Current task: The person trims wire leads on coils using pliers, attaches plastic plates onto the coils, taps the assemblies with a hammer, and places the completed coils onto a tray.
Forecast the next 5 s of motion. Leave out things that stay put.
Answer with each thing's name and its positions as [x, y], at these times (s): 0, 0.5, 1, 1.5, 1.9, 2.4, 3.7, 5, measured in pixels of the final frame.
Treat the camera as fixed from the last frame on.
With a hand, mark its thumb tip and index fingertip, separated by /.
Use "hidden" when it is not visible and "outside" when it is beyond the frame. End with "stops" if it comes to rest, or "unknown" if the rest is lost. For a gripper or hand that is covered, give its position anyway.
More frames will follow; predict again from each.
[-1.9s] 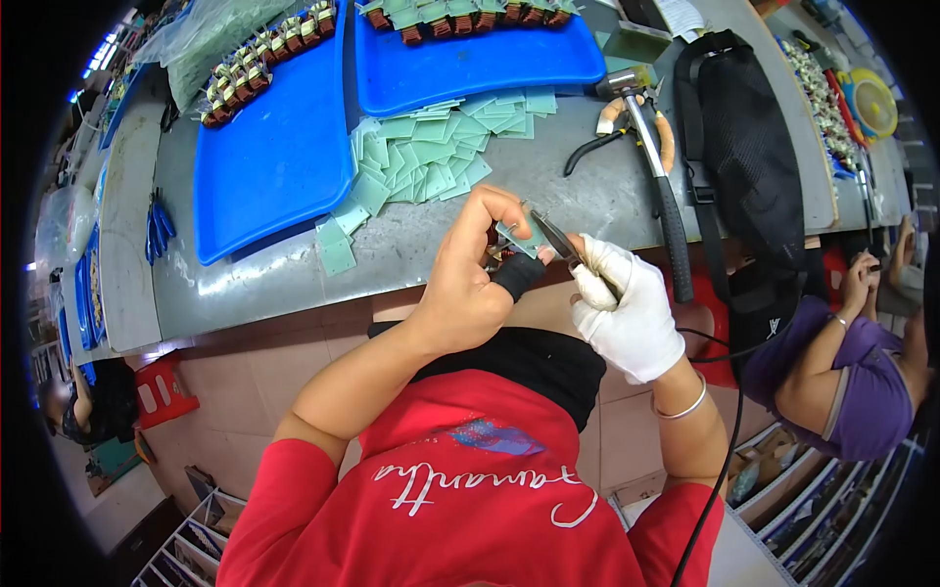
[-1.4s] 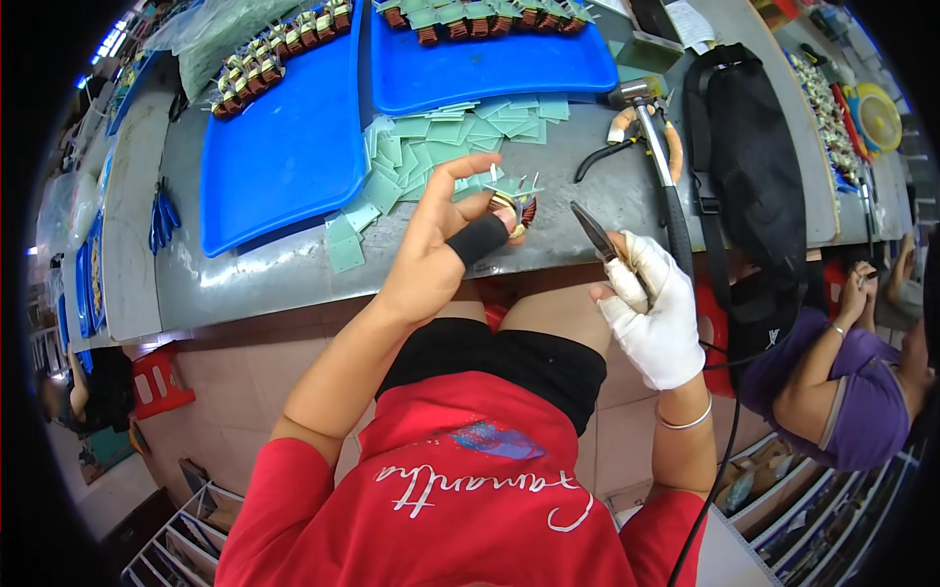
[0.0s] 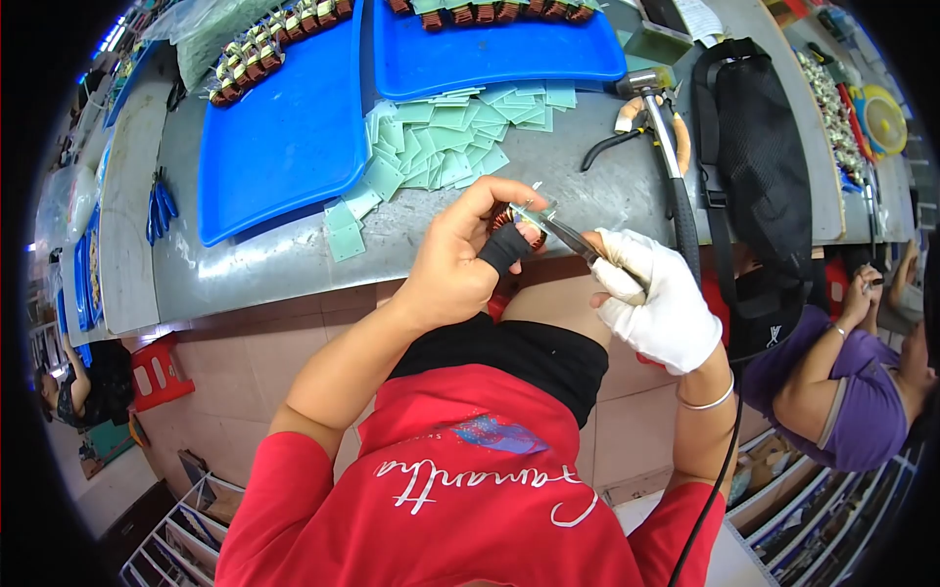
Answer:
needle-nose pliers: [580, 245] [567, 236] [591, 237] [592, 252] [585, 242] [590, 233] [627, 204] [696, 182]
copper coil with green plate: [520, 227] [510, 221] [516, 228] [533, 248] [531, 238] [531, 219] [565, 215] [524, 172]
left hand: [531, 235]/[538, 202] [527, 229]/[529, 201] [555, 250]/[526, 205] [557, 278]/[541, 242] [564, 261]/[538, 224] [554, 239]/[541, 182] [543, 191]/[567, 175] [551, 201]/[537, 131]
right hand: [598, 305]/[585, 247] [598, 266]/[582, 223] [600, 278]/[599, 223] [623, 296]/[610, 250] [615, 279]/[594, 234] [598, 292]/[598, 224] [582, 267]/[598, 202] [678, 212]/[706, 191]

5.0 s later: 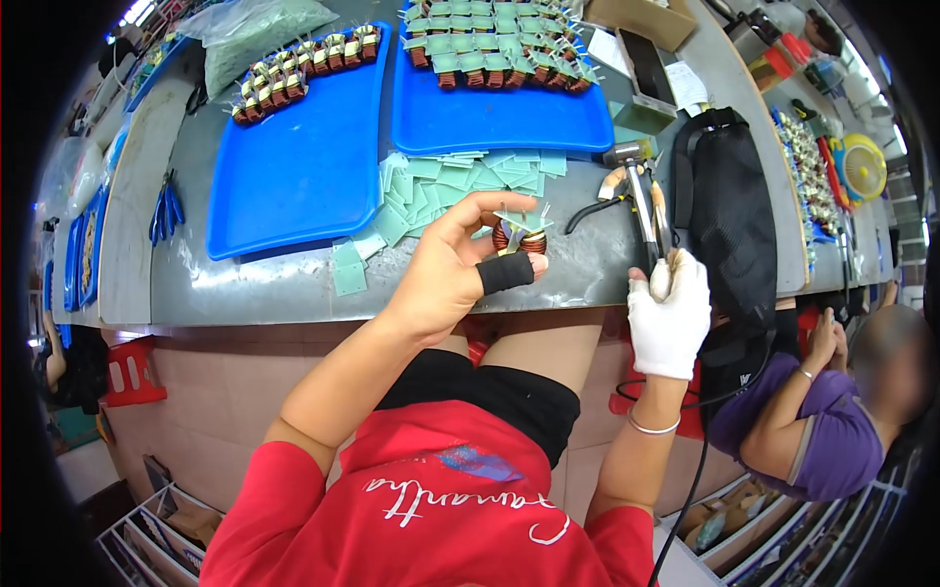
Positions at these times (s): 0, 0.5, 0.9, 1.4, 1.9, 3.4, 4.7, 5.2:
needle-nose pliers: [665, 247] [673, 290] [606, 317] [685, 342] [650, 312] [652, 270] [603, 335] [641, 345]
copper coil with green plate: [519, 236] [519, 215] [520, 209] [512, 196] [495, 194] [518, 206] [522, 256] [524, 253]
hammer with yellow tip: [646, 232] [657, 230] [592, 259] [697, 292] [639, 254] [627, 234] [573, 298] [612, 293]
left hand: [539, 263]/[532, 201] [515, 210]/[520, 173] [514, 201]/[516, 159] [509, 192]/[508, 149] [522, 223]/[497, 159] [492, 206]/[508, 164] [528, 273]/[505, 210] [517, 276]/[505, 208]
right hand: [648, 273]/[674, 254] [628, 312]/[653, 290] [572, 356]/[589, 324] [610, 341]/[649, 317] [604, 342]/[623, 318] [631, 290]/[651, 266] [601, 358]/[610, 336] [618, 360]/[632, 337]

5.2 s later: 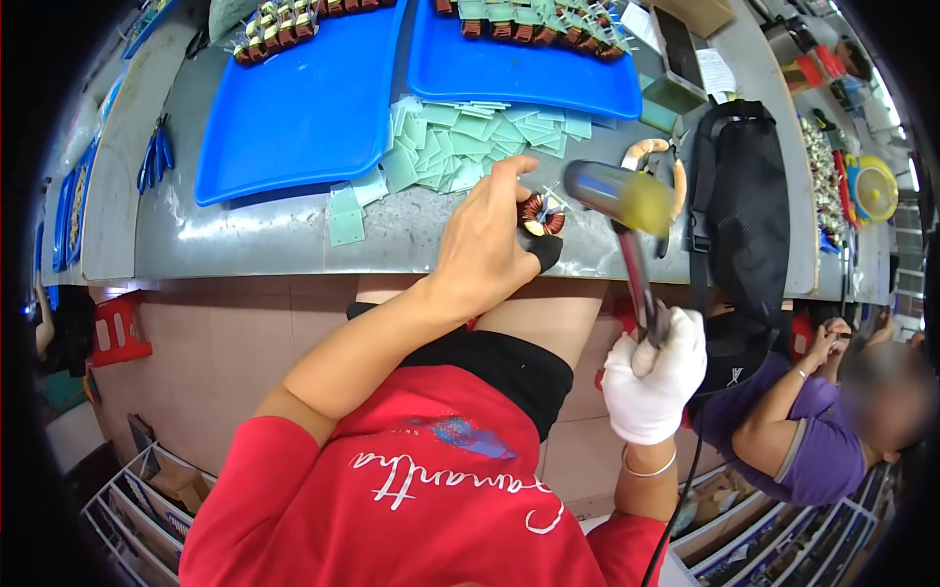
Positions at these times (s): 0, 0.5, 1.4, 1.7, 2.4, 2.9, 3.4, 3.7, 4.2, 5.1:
needle-nose pliers: [656, 326] [664, 311] [662, 281] [686, 232] [613, 213] [626, 208] [642, 214] [649, 214] [651, 217] [638, 211]
copper coil with green plate: [542, 214] [541, 207] [553, 168] [549, 169] [565, 186] [544, 162] [508, 123] [423, 29] [443, 16] [445, 19]
hammer with yellow tip: [636, 267] [653, 258] [645, 230] [669, 208] [667, 216] stops
copper coil with bare leads: [304, 26] [304, 26] [304, 26] [304, 26] [304, 26] [304, 26] [304, 26] [304, 26] [304, 26] [397, 62]
left hand: [531, 238]/[528, 164] [543, 240]/[534, 155] [554, 198]/[537, 111] [527, 160]/[541, 116] [553, 195]/[560, 148] [562, 197]/[535, 125] [522, 158]/[510, 83] [426, 47]/[422, 8] [417, 26]/outside [381, 43]/[386, 41]
right hand: [630, 339]/[649, 317] [616, 337]/[635, 316] [621, 309]/[643, 284] [666, 261]/[680, 242] [565, 272]/[582, 208] [566, 257]/[588, 198] [583, 243]/[605, 202] [585, 243]/[611, 202] [588, 249]/[614, 204] [574, 240]/[597, 205]

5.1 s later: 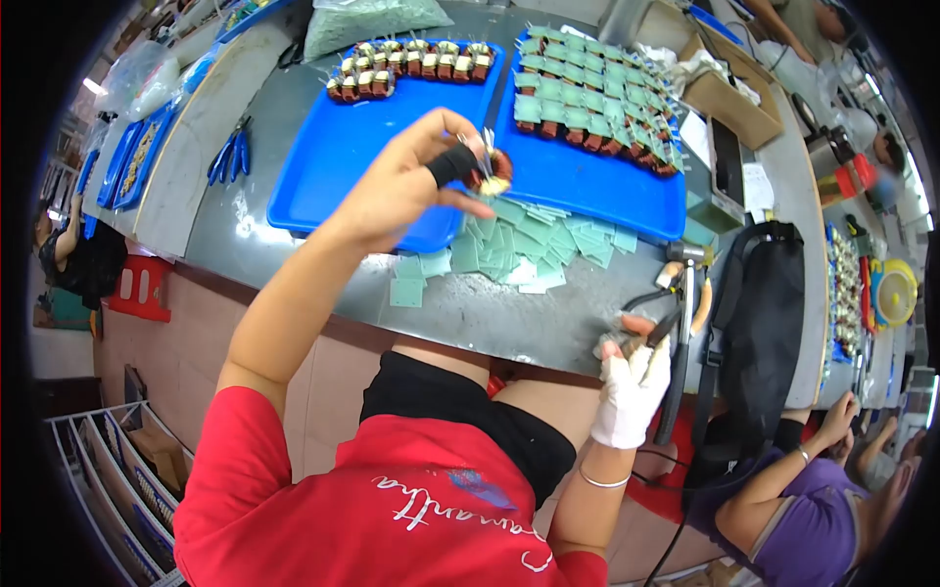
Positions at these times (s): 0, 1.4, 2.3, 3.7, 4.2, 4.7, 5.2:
needle-nose pliers: [661, 330] [644, 357] [636, 353] [641, 372] [644, 360] [636, 376] [652, 350]
copper coil with bare leads: [489, 172] [584, 356] [570, 359] [561, 385] [561, 382] [556, 386] [569, 364]
left hand: [478, 150]/[482, 147] [581, 321]/[592, 327] [575, 330]/[581, 334] [559, 338]/[561, 342] [578, 333]/[578, 357] [575, 334]/[570, 370] [576, 373]/[589, 355]
right hand: [603, 347]/[628, 319] [576, 360]/[606, 341] [578, 361]/[598, 341] [586, 359]/[593, 365] [590, 361]/[603, 339] [573, 375]/[584, 368] [601, 350]/[610, 342]

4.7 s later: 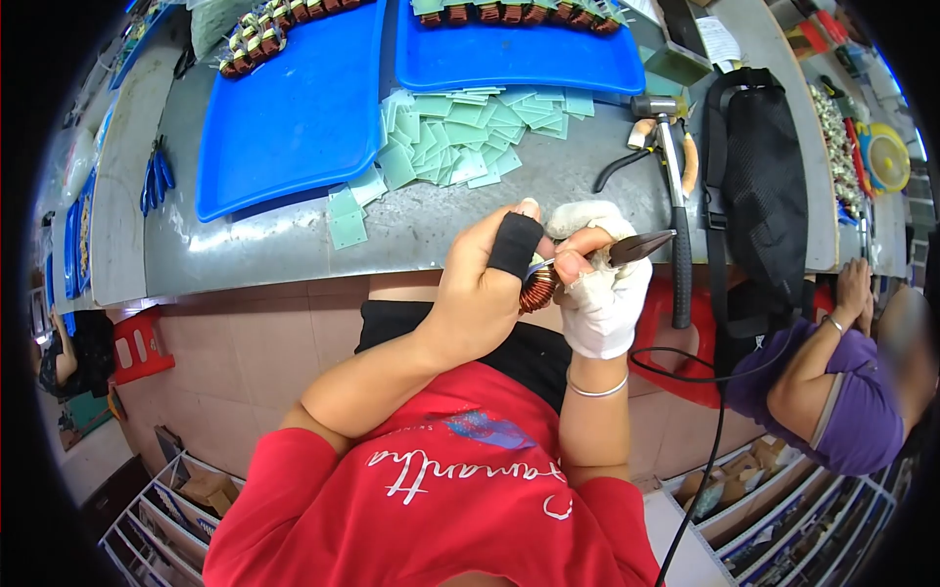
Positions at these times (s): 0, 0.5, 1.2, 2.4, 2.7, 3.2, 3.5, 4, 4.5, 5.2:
needle-nose pliers: [630, 249] [642, 216] [584, 254] [593, 263] [590, 256] [583, 258] [586, 258] [580, 257] [585, 248] [574, 253]
copper coil with bare leads: [535, 283] [544, 253] [532, 230] [540, 227] [552, 226] [533, 221] [537, 215] [529, 237] [537, 226] [543, 223]
left hand: [539, 213]/[548, 260] [554, 261]/[566, 238] [538, 243]/[547, 206] [556, 238]/[571, 201] [549, 238]/[583, 201] [537, 239]/[571, 203] [531, 240]/[573, 200] [541, 236]/[566, 207] [541, 237]/[569, 198] [542, 234]/[581, 189]
right hand: [551, 265]/[563, 254] [579, 228]/[589, 217] [571, 311]/[587, 253] [581, 316]/[597, 262] [592, 313]/[605, 256] [586, 309]/[598, 253] [586, 314]/[601, 252] [598, 296]/[601, 245] [603, 287]/[606, 237] [589, 306]/[602, 239]

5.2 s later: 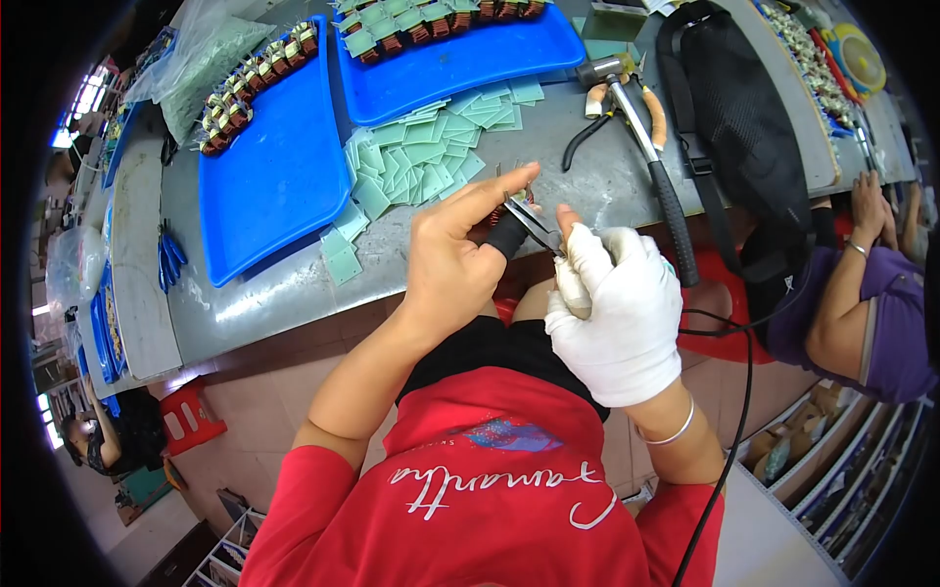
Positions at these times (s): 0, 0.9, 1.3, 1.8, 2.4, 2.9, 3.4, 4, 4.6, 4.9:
needle-nose pliers: [542, 233] [522, 237] [564, 232] [579, 252] [579, 229] [566, 241] [595, 233] [583, 263] [579, 266] [613, 200]
copper coil with bare leads: [507, 213] [488, 213] [499, 218] [521, 238] [513, 222] [506, 231] [502, 230] [524, 273] [521, 279] [518, 231]
left hand: [510, 224]/[532, 170] [497, 219]/[498, 172] [518, 232]/[512, 170] [539, 263]/[544, 207] [533, 254]/[520, 184] [541, 259]/[516, 202] [520, 247]/[507, 195] [534, 301]/[528, 230] [526, 310]/[517, 235] [536, 270]/[534, 202]
right hand: [574, 282]/[564, 212] [535, 296]/[531, 242] [577, 289]/[573, 226] [595, 297]/[580, 244] [605, 277]/[595, 217] [589, 282]/[576, 229] [607, 280]/[601, 225] [609, 282]/[570, 239] [614, 302]/[572, 257] [590, 267]/[586, 221]

